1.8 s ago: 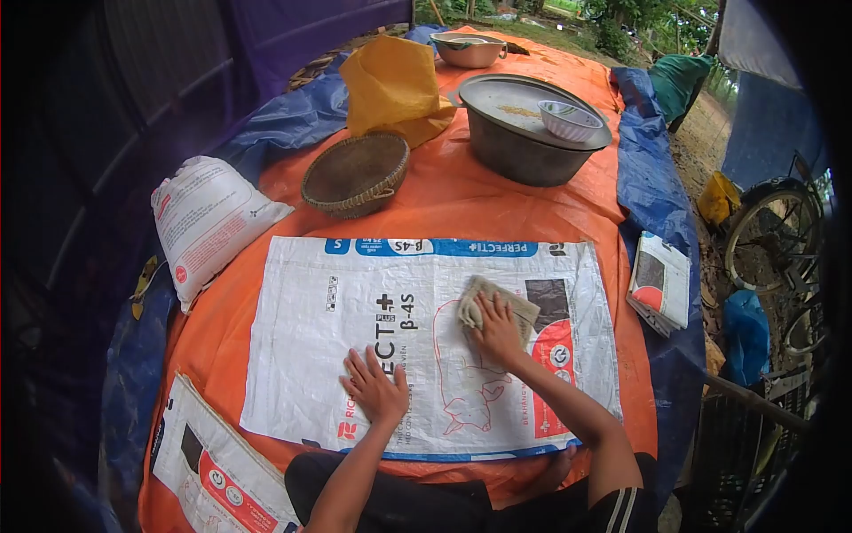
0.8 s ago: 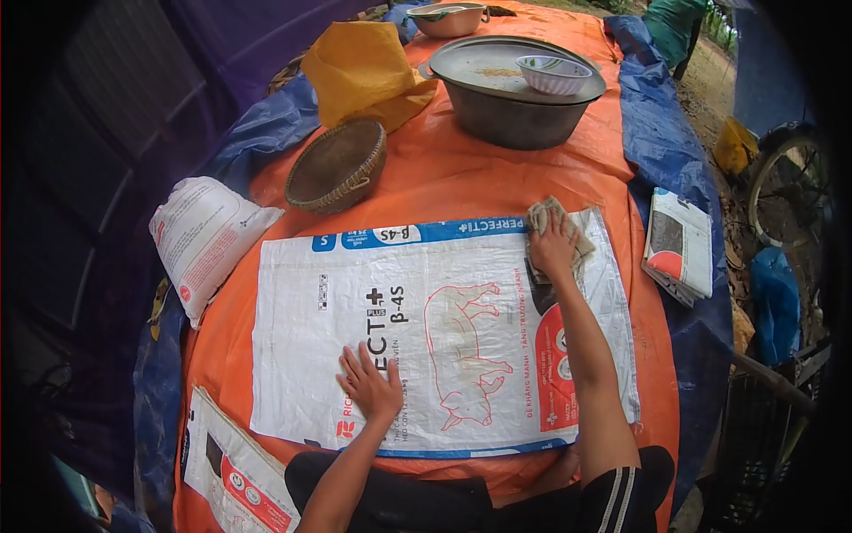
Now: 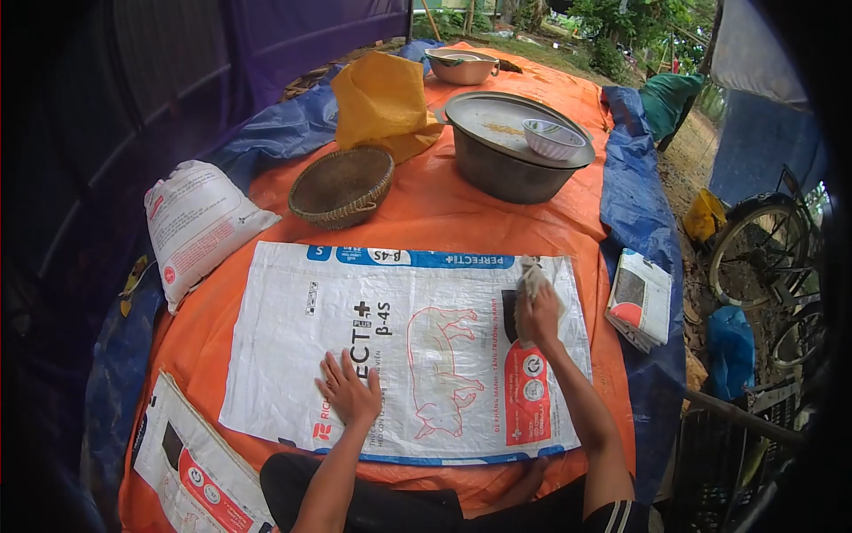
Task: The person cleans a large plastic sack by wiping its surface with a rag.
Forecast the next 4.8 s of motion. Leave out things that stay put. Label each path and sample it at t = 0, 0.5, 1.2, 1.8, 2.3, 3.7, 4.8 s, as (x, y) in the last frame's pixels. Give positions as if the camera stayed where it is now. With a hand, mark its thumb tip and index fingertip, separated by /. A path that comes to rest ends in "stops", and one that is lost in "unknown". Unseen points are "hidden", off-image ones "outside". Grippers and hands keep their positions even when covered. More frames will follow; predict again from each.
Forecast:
beige folded rag: (535, 296) (412, 372) (412, 372) (407, 364) hidden (456, 437) (232, 369)
large white printed plastic sack: (403, 350) (403, 350) (422, 321) stops
right hand: (518, 301)/(526, 278) (453, 438)/(454, 401) (465, 404)/(482, 375) (467, 406)/(484, 376) (468, 406)/(485, 376) (474, 400)/(480, 374) (469, 405)/(485, 375)

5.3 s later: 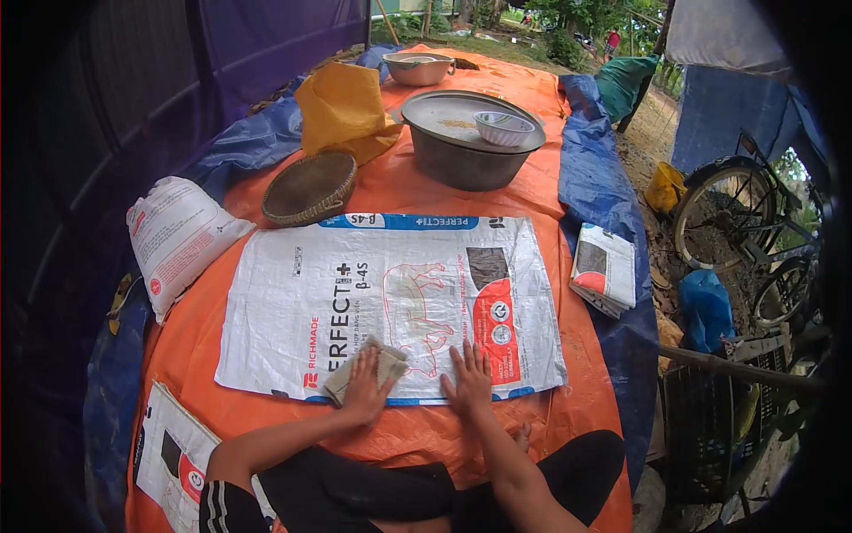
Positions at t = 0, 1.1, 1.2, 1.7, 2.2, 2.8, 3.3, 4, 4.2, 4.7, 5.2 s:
beige folded rag: (367, 372) (239, 343) (232, 342) (329, 361) (412, 351) (290, 333) (232, 332) (397, 338) (345, 324) (230, 326) (352, 351)
left hand: (394, 379)/(373, 349) (242, 338)/(223, 318) (236, 337)/(216, 317) (354, 365)/(339, 336) (439, 354)/(425, 327) (304, 325)/(284, 304) (249, 323)/(231, 310) (418, 340)/(409, 314) (365, 324)/(351, 299) (243, 318)/(226, 305) (377, 358)/(366, 329)

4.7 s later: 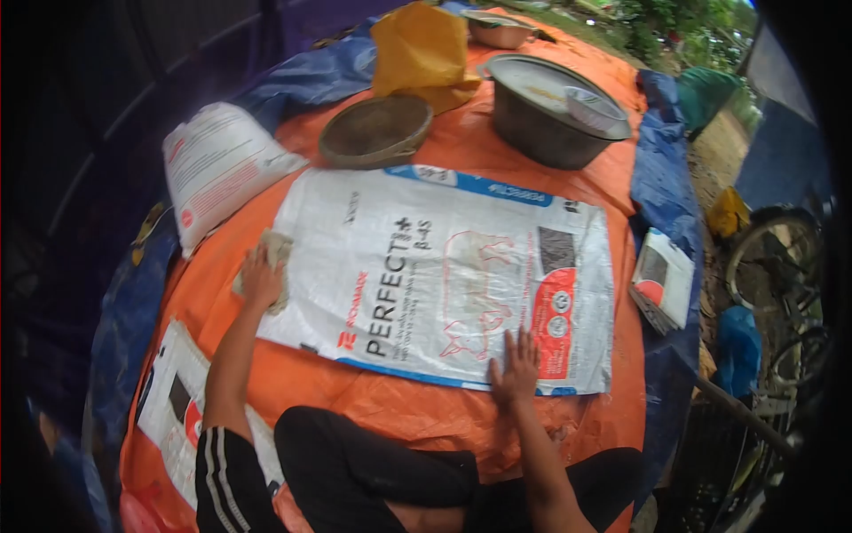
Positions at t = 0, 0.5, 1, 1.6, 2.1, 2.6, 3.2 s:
beige folded rag: (265, 269) (402, 318) (436, 267) hidden hidden (278, 261) (429, 319)
large white printed plastic sack: (437, 277) (437, 277) (437, 277) (437, 277) (435, 274) (423, 289) (422, 296)
left hand: (281, 262)/(264, 246) (428, 330)/(421, 296) (461, 273)/(449, 242) unknown

